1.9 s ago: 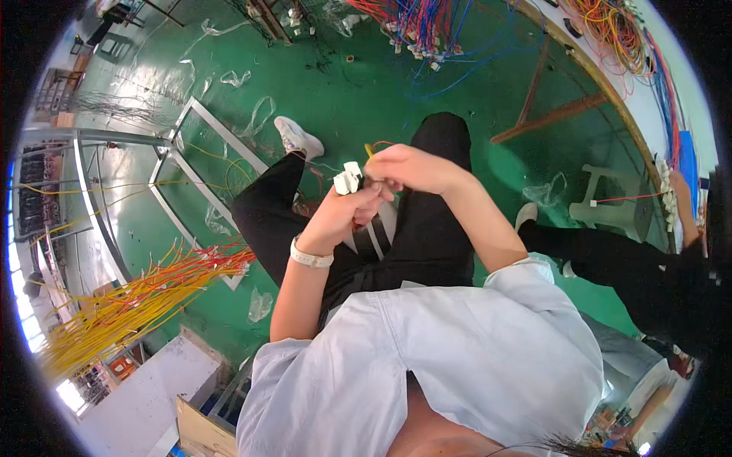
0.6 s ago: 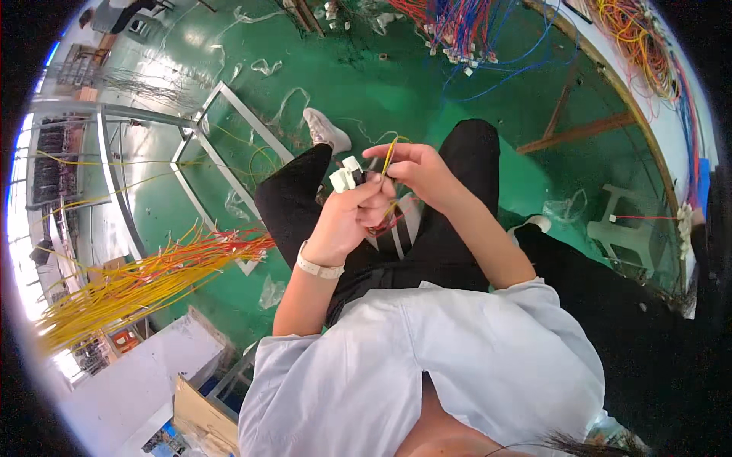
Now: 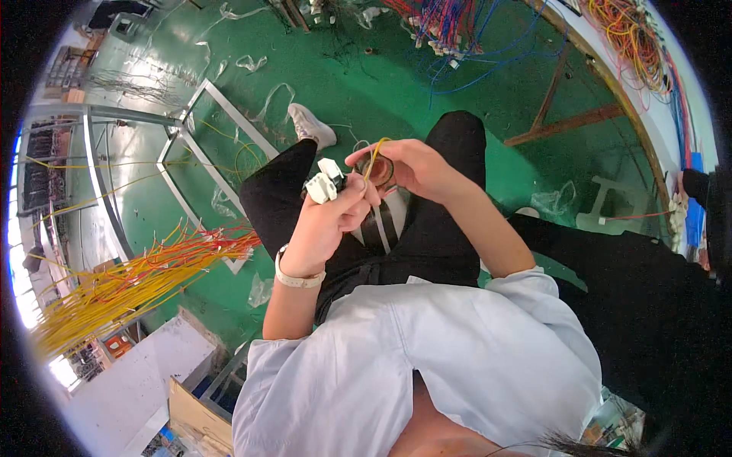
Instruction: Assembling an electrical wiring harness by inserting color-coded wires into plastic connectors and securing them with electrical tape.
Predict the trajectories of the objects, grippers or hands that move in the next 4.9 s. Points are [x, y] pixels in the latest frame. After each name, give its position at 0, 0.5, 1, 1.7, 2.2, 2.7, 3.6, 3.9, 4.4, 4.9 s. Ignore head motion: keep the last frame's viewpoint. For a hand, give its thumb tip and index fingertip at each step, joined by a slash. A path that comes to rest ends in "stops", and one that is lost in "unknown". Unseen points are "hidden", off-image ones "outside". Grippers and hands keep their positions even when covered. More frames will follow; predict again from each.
multicolored wiring harness with white connectors: [345, 189] [344, 189] [349, 186] [343, 179] [330, 173] [329, 177] [345, 203] [346, 206] [295, 195] [250, 213]
roll of black electrical tape: [377, 170] [381, 182] [377, 175] [370, 170] [334, 141] [362, 177] hidden hidden hidden hidden
left hand: [359, 182]/[367, 190] [355, 180]/[363, 188] [349, 185]/[354, 180] [346, 172]/[348, 178] [338, 164]/[342, 173] [336, 165]/[343, 178] [331, 232]/[332, 236] [335, 209]/[342, 225] [245, 160]/[285, 147] [114, 278]/[126, 292]
right hand: [385, 155]/[355, 161] [379, 161]/[358, 171] [382, 189]/[361, 166] [363, 180]/[363, 133] [373, 177]/[359, 156] [364, 196]/[351, 146] [569, 229]/[551, 238] [592, 23]/[609, 24] [373, 143]/[368, 157] [398, 196]/[394, 202]

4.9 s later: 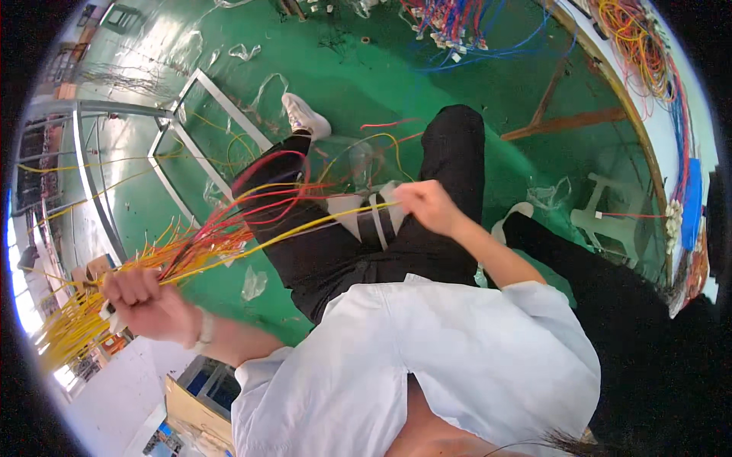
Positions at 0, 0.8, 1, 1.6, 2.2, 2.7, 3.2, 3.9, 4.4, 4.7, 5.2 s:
multicolored wiring harness with white connectors: [246, 217] [247, 260] [249, 258] [300, 183] [245, 194] [228, 207] [209, 205] [226, 204] [284, 129] [339, 139] [328, 138]
left hand: [107, 290]/[121, 303] [126, 368]/[137, 376] [125, 358]/[135, 364] [173, 189]/[178, 193] [116, 246]/[127, 252] [98, 266]/[112, 265] [62, 291]/[75, 294] [60, 222]/[69, 235] [87, 215]/[99, 224] [280, 149]/[291, 142] [284, 143]/[294, 152]
right hand: [398, 195]/[394, 200] [402, 114]/[410, 100] [417, 108]/[425, 107] [519, 171]/[528, 190] [533, 158]/[528, 158] [488, 129]/[498, 138] [290, 200]/[280, 125] [328, 225]/[330, 207] [424, 127]/[427, 146] [383, 129]/[374, 143] [319, 183]/[332, 167]

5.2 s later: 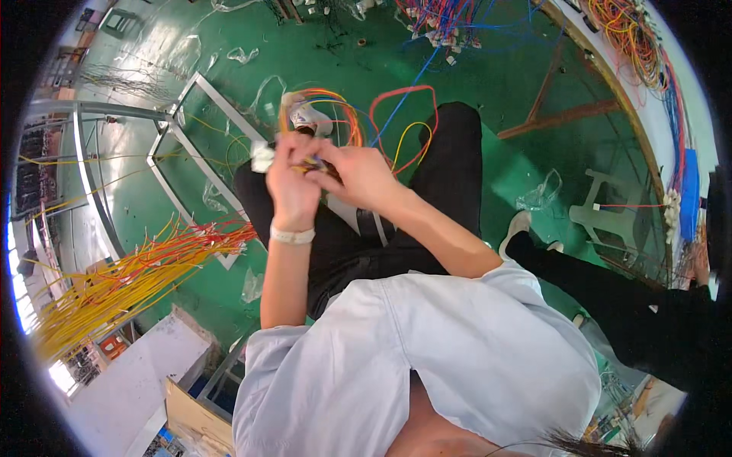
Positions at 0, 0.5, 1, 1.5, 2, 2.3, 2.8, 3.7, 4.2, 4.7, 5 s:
multicolored wiring harness with white connectors: [326, 131] [206, 208] [171, 227] [151, 243] [156, 232] [158, 228] [165, 224] [174, 211] [191, 192] [194, 199] [204, 195]
left hand: [283, 136]/[292, 145] [137, 236]/[147, 253] [108, 273]/[118, 287] [80, 303]/[100, 323] [82, 283]/[99, 304] [80, 283]/[96, 302] [88, 277]/[100, 295] [84, 246]/[102, 262] [118, 211]/[135, 225] [114, 205]/[125, 217] unknown
right hand: [318, 176]/[330, 160] [314, 233]/[309, 195] [316, 240]/[295, 187] [304, 217]/[298, 153] [282, 266]/[244, 187] [278, 261]/[241, 189] [272, 215]/[231, 171] [291, 213]/[297, 193] [286, 237]/[282, 197] [300, 243]/[299, 223] [379, 182]/[388, 183]

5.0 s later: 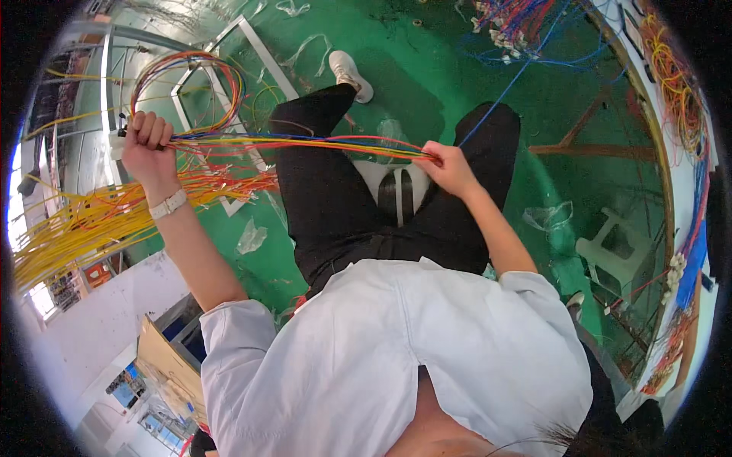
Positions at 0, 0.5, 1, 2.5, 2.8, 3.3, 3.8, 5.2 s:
multicolored wiring harness with white connectors: [229, 131] [380, 116] [403, 120] [313, 109] [317, 106] [344, 120] [324, 97] [332, 90]
right hand: [414, 160]/[422, 164] [414, 83]/[402, 89] [386, 84]/[373, 93] [350, 158]/[354, 172] [341, 138]/[354, 140] [376, 99]/[357, 106] [365, 143]/[368, 137] [334, 122]/[333, 112]

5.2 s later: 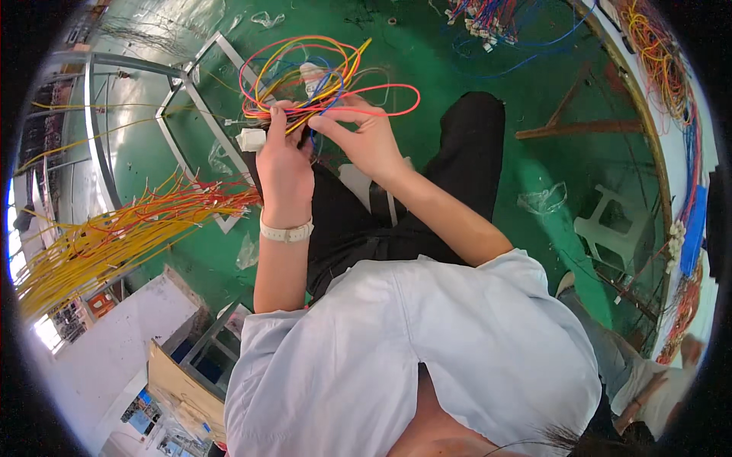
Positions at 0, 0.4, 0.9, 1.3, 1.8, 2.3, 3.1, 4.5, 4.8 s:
multicolored wiring harness with white connectors: [311, 97] [315, 94] [343, 115] [341, 126] [365, 139] [358, 131] [366, 159] [367, 147] [370, 134]
left hand: [275, 111]/[288, 104] [276, 106]/[290, 100] [299, 98]/[309, 105] [313, 99]/[324, 102] [344, 108]/[355, 111] [330, 105]/[341, 108] [333, 126]/[342, 130] [347, 109]/[358, 113] [351, 110]/[359, 107]
right hand: [316, 128]/[315, 119] [328, 125]/[327, 118] [350, 103]/[348, 117] [365, 127]/[341, 108] [379, 90]/[371, 89] [365, 117]/[361, 108] [433, 73]/[431, 108] [385, 152]/[387, 145] [372, 155]/[379, 142]

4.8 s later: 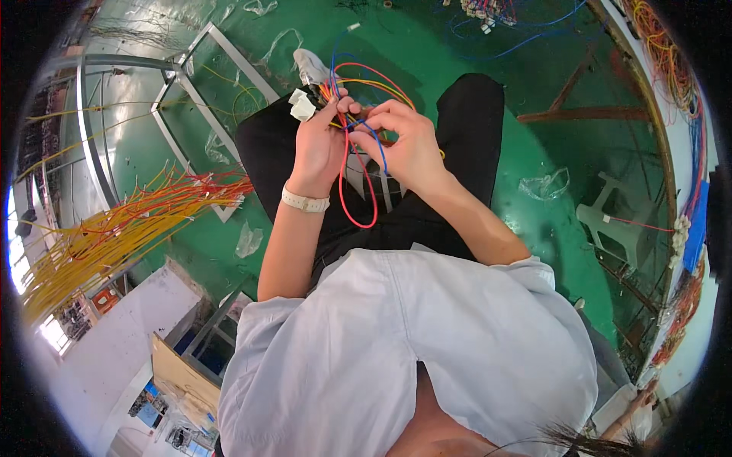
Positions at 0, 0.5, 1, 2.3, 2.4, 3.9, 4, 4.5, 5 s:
multicolored wiring harness with white connectors: [355, 120] [350, 121] [363, 129] [330, 95] [336, 90] [416, 95] [422, 96] [408, 122] [406, 144]
left hand: [335, 97]/[343, 92] [319, 96]/[331, 90] [326, 93]/[333, 97] [288, 62]/[293, 68] [295, 61]/[301, 67] [363, 94]/[391, 90] [385, 122]/[395, 102] [378, 117]/[392, 112] [379, 117]/[391, 139]
right hand: [357, 143]/[365, 129] [369, 178]/[372, 166] [444, 121]/[438, 148] [419, 165]/[419, 176] [422, 162]/[419, 161] [382, 146]/[397, 138] [388, 137]/[402, 129] [405, 117]/[411, 113] [441, 69]/[434, 107]

